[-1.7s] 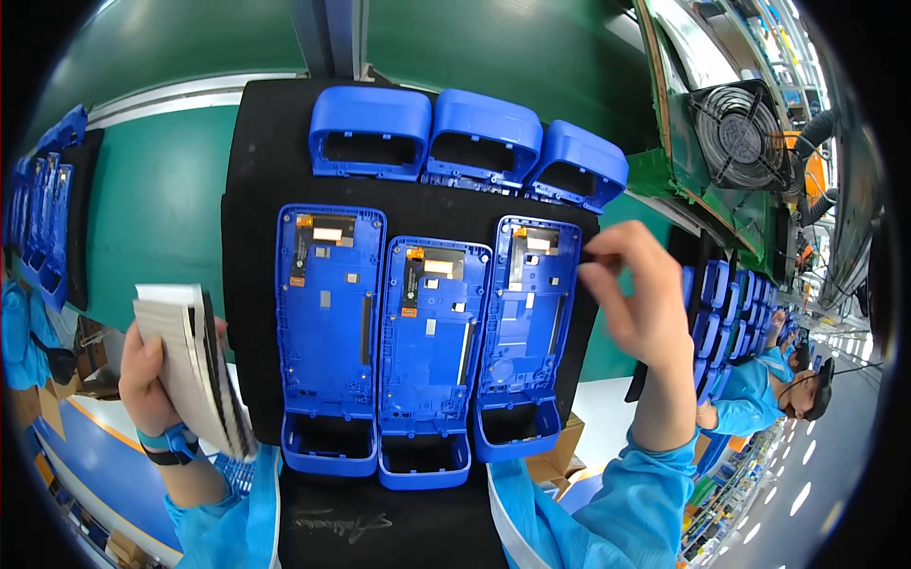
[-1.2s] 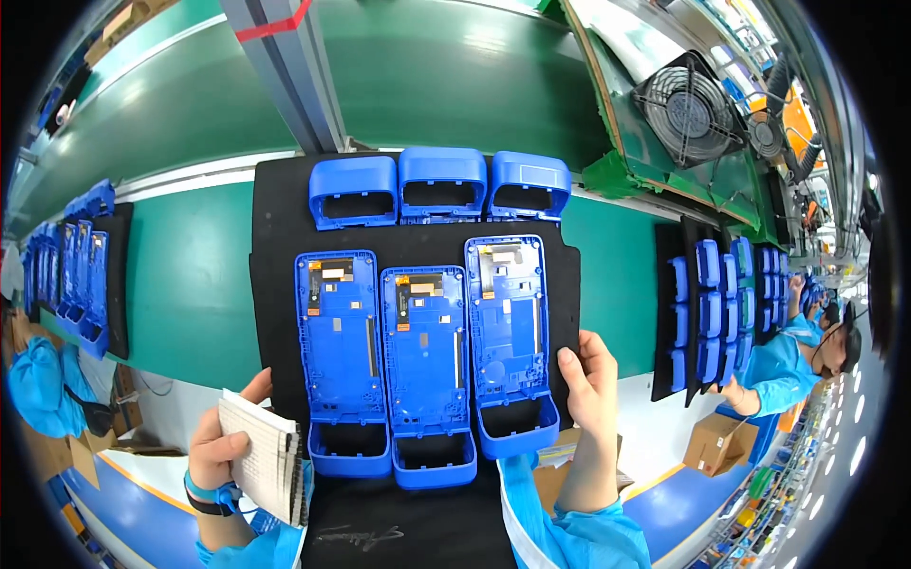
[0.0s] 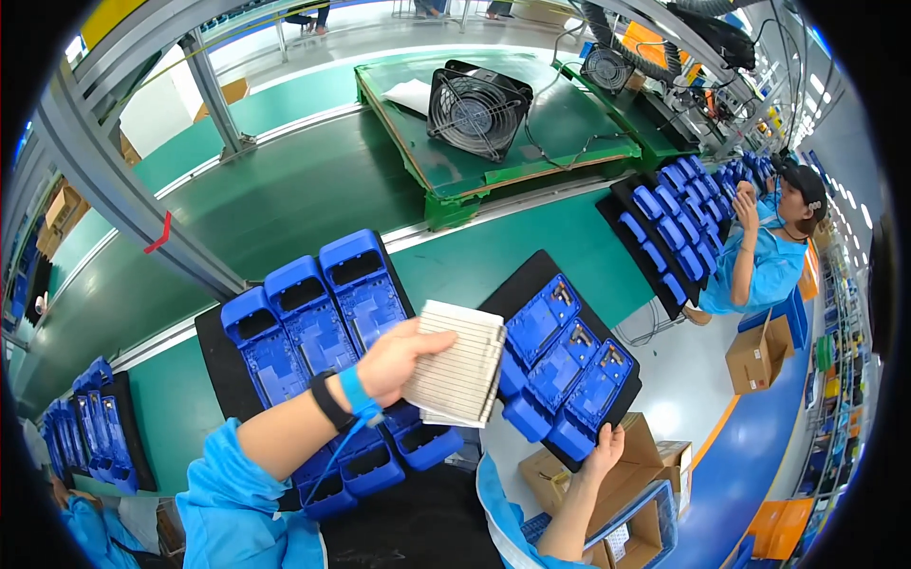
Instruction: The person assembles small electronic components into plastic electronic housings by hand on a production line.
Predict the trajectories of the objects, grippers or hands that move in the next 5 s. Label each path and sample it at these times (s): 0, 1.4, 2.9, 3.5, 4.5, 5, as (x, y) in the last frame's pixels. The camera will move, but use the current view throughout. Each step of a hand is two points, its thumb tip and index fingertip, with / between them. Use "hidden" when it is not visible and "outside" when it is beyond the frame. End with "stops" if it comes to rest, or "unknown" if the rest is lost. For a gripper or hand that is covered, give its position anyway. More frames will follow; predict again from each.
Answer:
stack of silver foam pad sheets: (458, 363) (279, 421) (239, 459) (243, 456) (248, 456) (257, 458)
black foam tray with three blue housings: (558, 363) (509, 290) stops
left hand: (446, 332)/(465, 327) (288, 422)/(277, 395) (229, 456)/(225, 438) (236, 454)/(232, 436) (242, 455)/(238, 435) (251, 459)/(248, 438)
right hand: (607, 423)/(610, 415) (288, 400)/(270, 390) (306, 407)/(298, 406) (307, 407)/(300, 405) (329, 411)/(318, 411) (328, 413)/(315, 410)

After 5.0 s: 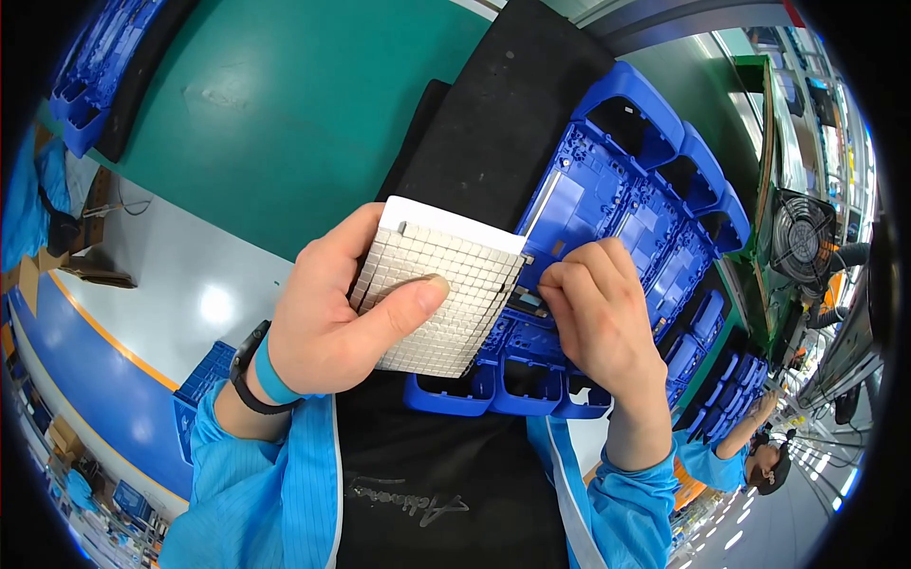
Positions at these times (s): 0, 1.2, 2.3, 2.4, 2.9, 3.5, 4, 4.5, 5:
stack of silver foam pad sheets: (441, 289) (507, 277) (383, 230) (384, 229) (385, 236) (499, 289) (534, 327) (581, 344) (582, 333)
left hand: (436, 289)/(438, 232) (504, 277)/(504, 221) (356, 200)/(357, 148) (358, 200)/(358, 149) (359, 212)/(352, 151) (492, 286)/(491, 222) (537, 335)/(544, 275) (580, 368)/(602, 311) (589, 333)/(588, 286)
right hand: (555, 289)/(556, 279) (622, 305)/(628, 308) (607, 291)/(610, 286) (608, 292)/(612, 286) (617, 311)/(623, 305) (608, 310)/(613, 304) (635, 312)/(645, 300) (609, 339)/(632, 331) (656, 337)/(666, 342)

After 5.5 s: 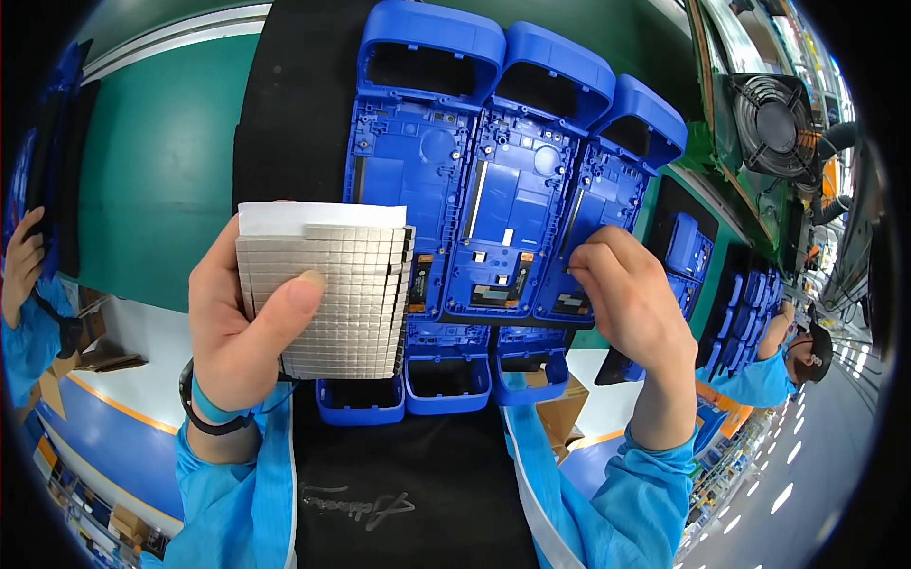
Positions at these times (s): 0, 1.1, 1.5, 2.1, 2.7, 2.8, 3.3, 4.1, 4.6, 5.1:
stack of silver foam pad sheets: (327, 292) (332, 293) (301, 276) (256, 263) (245, 277) (247, 286) (311, 372) (574, 422) (592, 411) (291, 241)
black foam tray with three blue housings: (463, 185) (463, 185) (463, 185) (463, 185) (465, 180) (465, 179) (559, 245) (633, 274) (648, 285) (654, 276)
left hand: (312, 280)/(312, 222) (319, 286)/(311, 220) (276, 271)/(268, 204) (206, 257)/(207, 202) (199, 242)/(225, 171) (203, 250)/(229, 171) (274, 351)/(323, 222) (607, 410)/(605, 403) (616, 393)/(622, 370) (240, 197)/(281, 135)
right hand: (584, 273)/(586, 266) (595, 281)/(600, 273) (594, 292)/(596, 283) (591, 292)/(594, 282) (609, 279)/(602, 257) (608, 271)/(596, 249) (667, 308)/(663, 289) (628, 428)/(623, 403) (649, 376)/(659, 371) (662, 358)/(673, 357)

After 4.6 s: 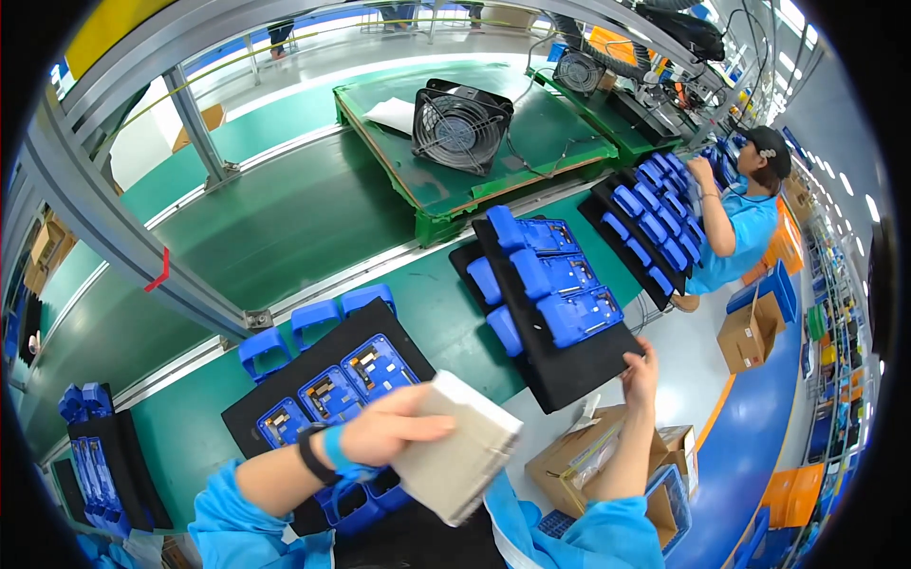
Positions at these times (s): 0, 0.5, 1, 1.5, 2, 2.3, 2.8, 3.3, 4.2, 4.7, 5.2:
stack of silver foam pad sheets: (455, 448) (254, 452) (313, 442) (289, 457) (232, 467) (228, 490) (246, 493) (252, 491) (255, 489) stops
black foam tray with three blue housings: (559, 302) (574, 284) (531, 275) stops
left hand: (446, 427)/(469, 407) (224, 441)/(228, 414) (304, 444)/(296, 414) (292, 459)/(274, 428) (224, 465)/(216, 446) (214, 491)/(207, 473) (236, 494)/(227, 472) (244, 492)/(238, 471) (247, 492)/(241, 471) unknown
right hand: (627, 353)/(636, 338) (637, 325)/(650, 311) (434, 361)/(423, 345) (298, 429)/(284, 422) (304, 433)/(293, 433) (309, 434)/(303, 432) (292, 411)/(291, 408) (291, 411)/(289, 408) (297, 409)/(293, 407) (315, 410)/(308, 409) (316, 410)/(308, 408)

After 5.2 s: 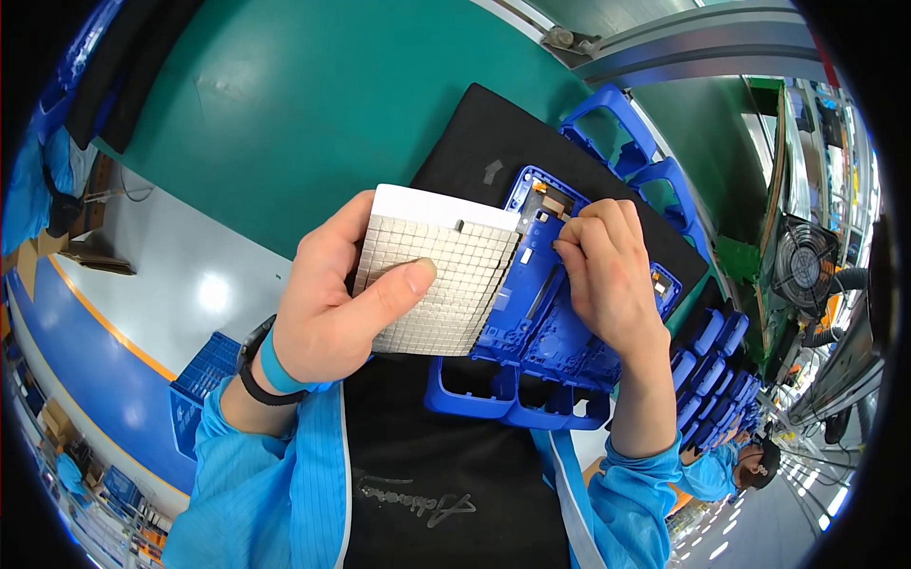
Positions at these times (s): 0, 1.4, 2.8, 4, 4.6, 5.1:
stack of silver foam pad sheets: (434, 272) (440, 274) (449, 278) (466, 292) (472, 297) (470, 298)
left hand: (426, 270)/(434, 212) (436, 269)/(442, 215) (445, 279)/(449, 225) (462, 293)/(468, 235) (467, 305)/(477, 246) (460, 309)/(474, 247)
right hand: (567, 245)/(572, 238) (562, 259)/(564, 254) (568, 263)/(571, 252) (564, 268)/(569, 259) (573, 278)/(573, 268) (576, 273)/(578, 262)

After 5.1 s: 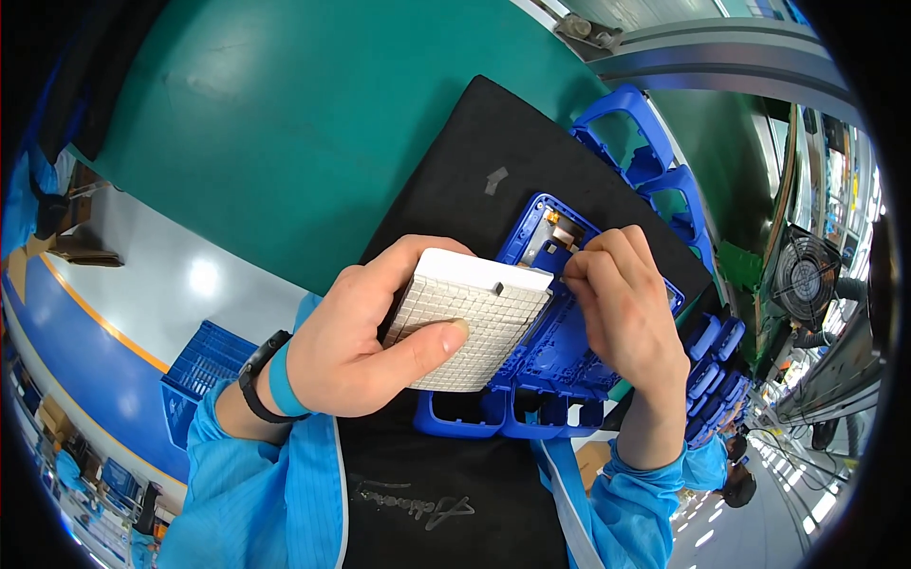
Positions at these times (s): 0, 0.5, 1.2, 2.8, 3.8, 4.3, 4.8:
stack of silver foam pad sheets: (468, 321) (469, 321) (468, 323) (535, 326) (485, 309) stops
left hand: (458, 334)/(474, 264) (460, 334)/(475, 265) (458, 334)/(474, 264) (534, 322)/(542, 263) (479, 308)/(484, 243) stops
right hand: (579, 283)/(582, 273) (578, 282)/(581, 273) (580, 280)/(583, 270) (619, 333)/(635, 338) (620, 276)/(625, 273) stops

